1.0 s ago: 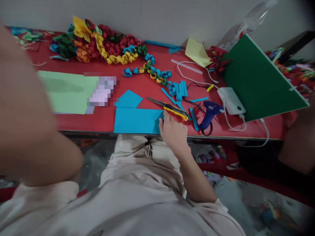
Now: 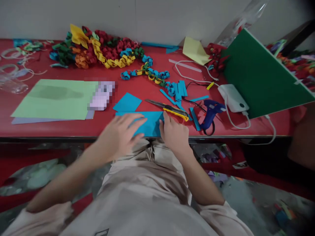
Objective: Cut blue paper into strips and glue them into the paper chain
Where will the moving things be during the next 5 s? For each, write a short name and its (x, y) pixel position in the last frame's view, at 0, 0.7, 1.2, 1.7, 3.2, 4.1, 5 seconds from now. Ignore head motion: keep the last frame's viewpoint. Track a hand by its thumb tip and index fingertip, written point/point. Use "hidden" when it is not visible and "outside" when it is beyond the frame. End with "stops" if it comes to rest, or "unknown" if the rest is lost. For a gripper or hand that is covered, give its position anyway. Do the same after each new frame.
large blue paper sheet: (147, 124) (142, 124) (139, 124) (133, 112) (146, 131) (137, 156) (124, 145)
left hand: (143, 137)/(145, 123) (128, 129)/(132, 118) (124, 139)/(132, 133) (111, 121)/(110, 121) (135, 121)/(136, 116) (103, 125)/(109, 118) (103, 121)/(103, 109)
right hand: (162, 121)/(166, 112) (154, 131)/(157, 117) (158, 135)/(153, 131) (156, 123)/(157, 107) (159, 122)/(157, 107) (152, 137)/(153, 139) (136, 140)/(137, 142)

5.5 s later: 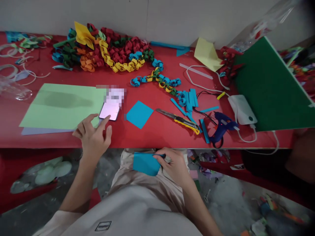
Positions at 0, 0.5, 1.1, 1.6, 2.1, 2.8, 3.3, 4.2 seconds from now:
large blue paper sheet: (146, 164) (153, 171) (149, 174) (157, 178) (152, 172) (148, 162) (150, 137) (145, 135)
yellow utility knife: (181, 122) (181, 122) (181, 122) (181, 122) (181, 122) (181, 122) (175, 118) (175, 138)
left hand: (109, 127)/(110, 116) (151, 168)/(153, 155) (145, 169)/(147, 169) (150, 174)/(151, 175) (156, 173)/(157, 170) (138, 148)/(137, 148) (144, 154)/(150, 151) (137, 140)/(142, 137)
right hand: (155, 155)/(155, 157) (159, 166)/(159, 169) (162, 165)/(160, 167) (172, 173)/(171, 176) (162, 171)/(159, 174) (163, 158)/(161, 151) (175, 132)/(174, 124) (181, 147)/(179, 136)

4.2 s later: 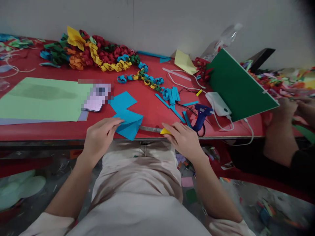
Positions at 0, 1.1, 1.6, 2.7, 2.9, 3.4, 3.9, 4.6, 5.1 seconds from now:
large blue paper sheet: (129, 124) (135, 124) (135, 125) (131, 123) (134, 124) (125, 129) (125, 129) (124, 127) (125, 127)
yellow utility knife: (161, 131) (155, 125) (149, 122) (141, 114) (147, 113) (147, 112) (147, 112) (149, 110) (150, 109)
left hand: (119, 125)/(124, 121) (137, 129)/(141, 117) (138, 129)/(142, 117) (137, 127)/(137, 110) (138, 128)/(139, 111) (94, 118)/(91, 105) (115, 140)/(116, 123) (120, 132)/(117, 134) (118, 128)/(111, 122)
right hand: (164, 134)/(163, 124) (156, 128)/(154, 122) (150, 125)/(150, 119) (140, 117)/(141, 112) (145, 116)/(147, 112) (148, 116)/(150, 111) (148, 116)/(151, 110) (153, 115)/(154, 109) (153, 114)/(154, 108)

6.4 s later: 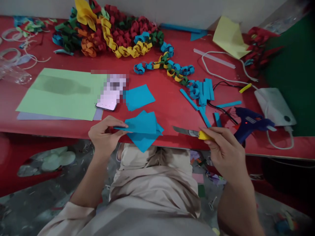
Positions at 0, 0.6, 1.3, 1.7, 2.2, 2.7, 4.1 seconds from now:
large blue paper sheet: (142, 127) (148, 134) (142, 124) (148, 125) (148, 124) (147, 125) (139, 129)
yellow utility knife: (201, 134) (184, 133) (179, 138) (175, 136) (171, 131) (170, 129) (177, 111)
left hand: (130, 127)/(126, 125) (136, 143)/(137, 134) (152, 136)/(158, 123) (151, 135)/(153, 117) (152, 136)/(153, 117) (145, 136)/(147, 118) (120, 146)/(136, 132)
right hand: (208, 139)/(201, 127) (191, 137)/(184, 127) (182, 141)/(179, 131) (178, 138)/(175, 129) (174, 133)/(170, 124) (174, 131)/(170, 122) (160, 134)/(156, 124)

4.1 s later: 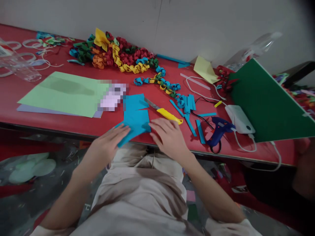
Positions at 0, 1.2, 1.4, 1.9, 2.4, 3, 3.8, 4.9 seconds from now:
large blue paper sheet: (133, 128) (132, 123) (131, 121) (133, 125) (135, 121) (134, 121) (133, 124) (133, 125)
yellow utility knife: (165, 113) (161, 114) (181, 121) (159, 126) (158, 127) (154, 123) (154, 123) (153, 119)
left hand: (116, 141)/(131, 129) (117, 123)/(127, 118) (117, 122)/(125, 118) (125, 131)/(129, 124) (136, 133)/(142, 119) (137, 133)/(142, 119) (132, 137)/(140, 126) (133, 138)/(142, 127)
right hand: (151, 132)/(149, 124) (171, 120)/(168, 113) (192, 127)/(188, 120) (172, 131)/(163, 123) (161, 130)/(160, 124) (158, 126)/(157, 120) (157, 126)/(156, 121) (156, 122)/(157, 118)

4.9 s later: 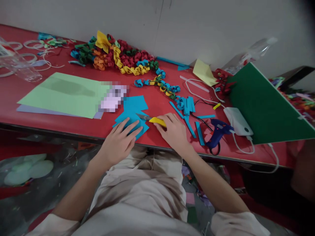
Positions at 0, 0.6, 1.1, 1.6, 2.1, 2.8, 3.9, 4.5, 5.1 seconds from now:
large blue paper sheet: (134, 125) (135, 125) (139, 124) (144, 120) (156, 124) (160, 142) (160, 162) (170, 162) (164, 151)
yellow utility knife: (154, 120) (162, 115) (167, 117) stops
left hand: (134, 138)/(143, 128) (138, 144)/(143, 130) (133, 120)/(128, 118) (132, 105)/(125, 115) (147, 113)/(146, 110) (160, 133)/(155, 125) (162, 145)/(154, 144) (165, 176)/(162, 171) (159, 148)/(151, 130)
right hand: (157, 123)/(158, 119) (164, 118)/(167, 115) (151, 120)/(149, 120) (165, 114)/(163, 117) (177, 118)/(175, 124) (175, 136)/(168, 127) (168, 148)/(163, 146) (180, 152)/(171, 148) (172, 154)/(170, 140)

